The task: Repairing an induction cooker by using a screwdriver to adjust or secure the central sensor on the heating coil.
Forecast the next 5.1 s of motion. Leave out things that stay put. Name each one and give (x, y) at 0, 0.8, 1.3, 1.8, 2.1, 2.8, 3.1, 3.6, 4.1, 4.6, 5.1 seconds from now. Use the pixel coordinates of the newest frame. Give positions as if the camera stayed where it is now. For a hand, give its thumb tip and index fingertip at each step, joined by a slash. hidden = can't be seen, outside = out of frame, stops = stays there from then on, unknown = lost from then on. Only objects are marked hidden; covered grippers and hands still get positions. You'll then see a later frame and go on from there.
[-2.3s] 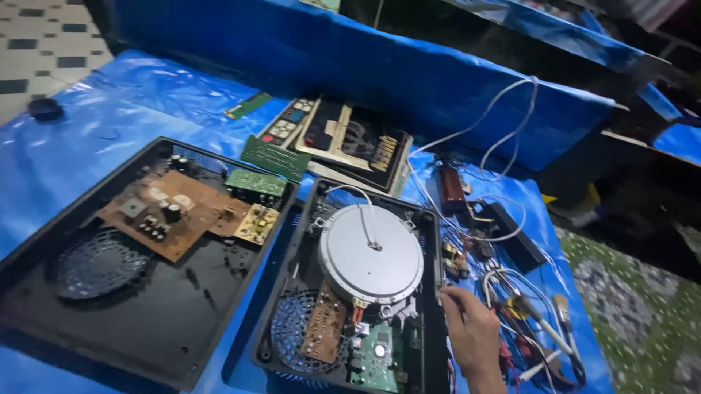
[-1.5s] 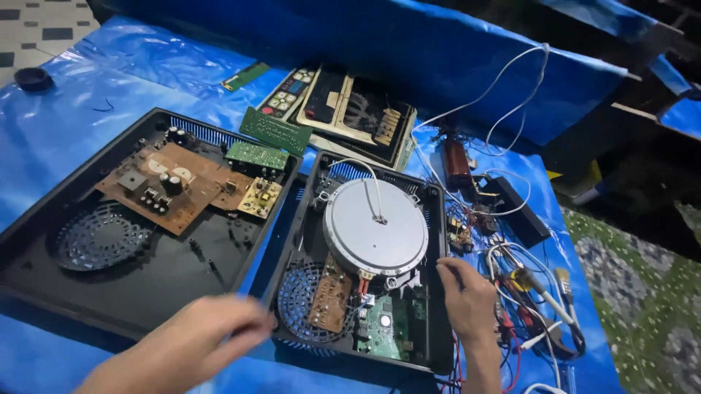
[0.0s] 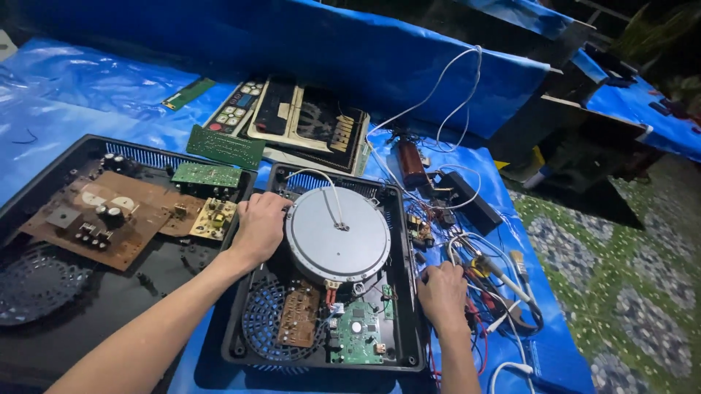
small screwdriver with a clear handle: hidden (460, 253) (387, 249) (382, 251) (379, 253) (377, 260) (380, 254) (377, 254) (376, 254) (377, 252) (416, 200)
left hand: (283, 214)/(291, 205) (304, 222)/(294, 198) stops
right hand: (422, 281)/(427, 281) (458, 230)/(456, 228) (403, 214)/(394, 226) (393, 217)/(387, 228) (378, 233)/(379, 238) (379, 254)/(367, 245) (382, 240)/(381, 234) (377, 245)/(372, 237) (369, 247)/(372, 242) (372, 246)/(378, 240) (418, 192)/(419, 187)

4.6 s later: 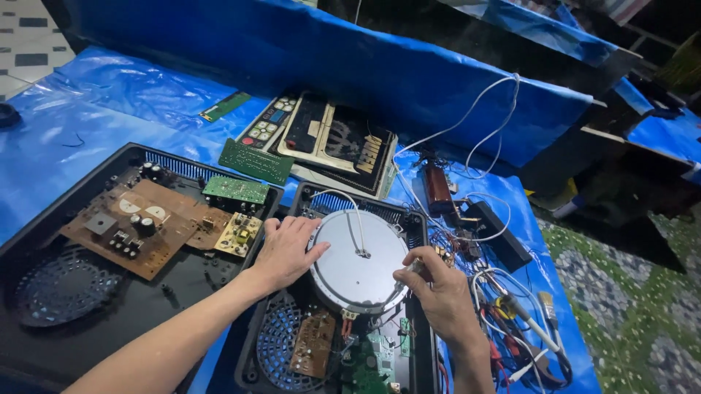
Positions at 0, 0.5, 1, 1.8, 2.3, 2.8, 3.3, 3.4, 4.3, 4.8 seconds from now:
small screwdriver with a clear handle: (401, 283) (445, 233) (422, 208) (417, 209) (415, 209) (398, 235) (396, 236) (396, 236) (395, 240) (387, 239)
right hand: (397, 276)/(403, 270) (448, 226)/(449, 221) (427, 199)/(426, 197) (420, 204)/(418, 202) (417, 201)/(419, 199) (403, 222)/(402, 221) (410, 222)/(407, 222) (409, 222)/(407, 222) (403, 234)/(399, 234) (413, 213)/(409, 231)

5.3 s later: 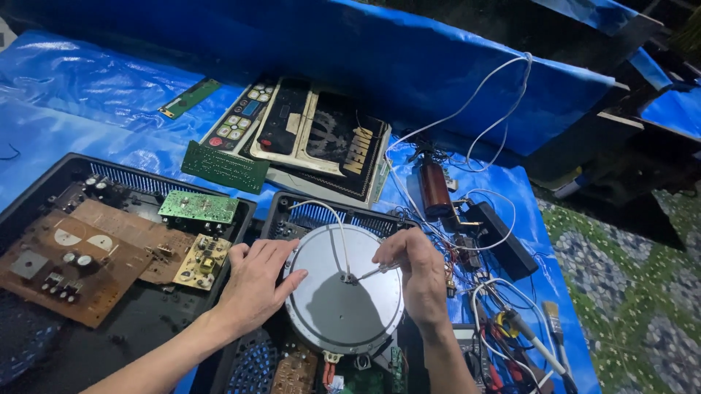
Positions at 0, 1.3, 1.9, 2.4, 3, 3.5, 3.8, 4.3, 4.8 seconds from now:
right hand: (415, 240)/(389, 259) (399, 237)/(383, 237) (395, 249)/(393, 233) (388, 251)/(377, 235) (382, 246)/(386, 246) (386, 245)/(384, 239) (391, 261)/(372, 238) (381, 243)/(380, 241) (384, 248)/(384, 242)

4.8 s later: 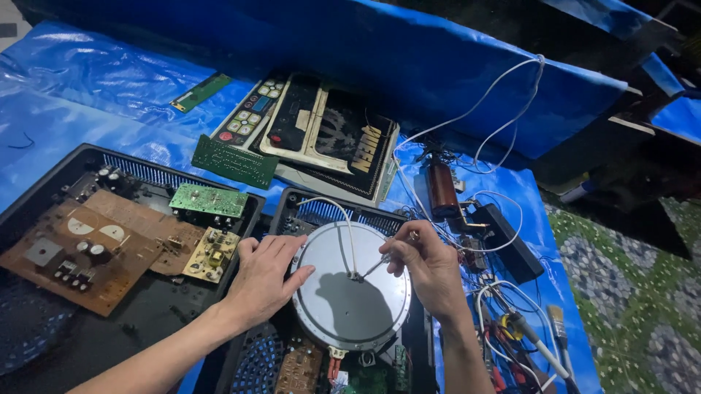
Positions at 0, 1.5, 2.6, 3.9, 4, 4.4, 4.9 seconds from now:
right hand: (395, 245)/(394, 239) (375, 270)/(367, 246) (404, 251)/(413, 232) (405, 258)/(398, 253) stops

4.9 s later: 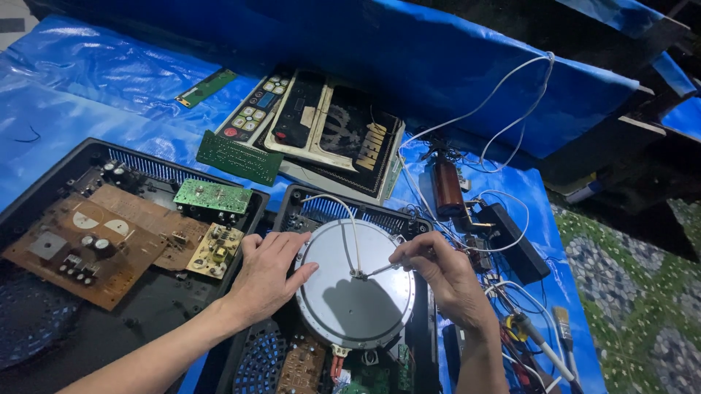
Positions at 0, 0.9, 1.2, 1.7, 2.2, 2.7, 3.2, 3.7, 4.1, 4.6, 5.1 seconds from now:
small screwdriver with a clear handle: (394, 265) (398, 256) (380, 259) (381, 260) (377, 261) (367, 263) (359, 265) (352, 269) (364, 264) (373, 258) (366, 254)
right hand: (413, 259)/(405, 255) (411, 247)/(412, 241) (389, 255)/(392, 246) (389, 256)/(391, 247) (380, 255)/(387, 241) (377, 250)/(377, 244) (380, 246)/(369, 247) (367, 233)/(372, 258) (389, 227)/(373, 228) (384, 240)/(382, 243) (372, 250)/(370, 224)

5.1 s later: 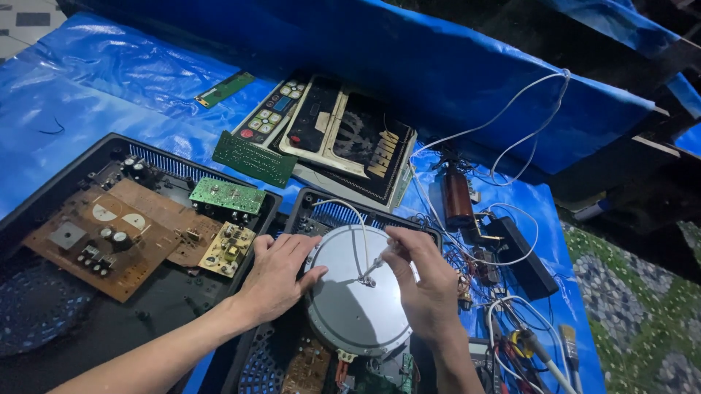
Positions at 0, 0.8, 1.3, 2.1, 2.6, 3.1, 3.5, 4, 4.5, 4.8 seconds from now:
right hand: (385, 257)/(385, 231) (381, 255)/(382, 237) (378, 257)/(382, 230) (387, 254)/(391, 229) (382, 255)/(384, 231) (380, 253)/(385, 228) (385, 255)/(386, 229) (385, 259)/(386, 230) (383, 259)/(384, 232) (379, 258)/(390, 246)

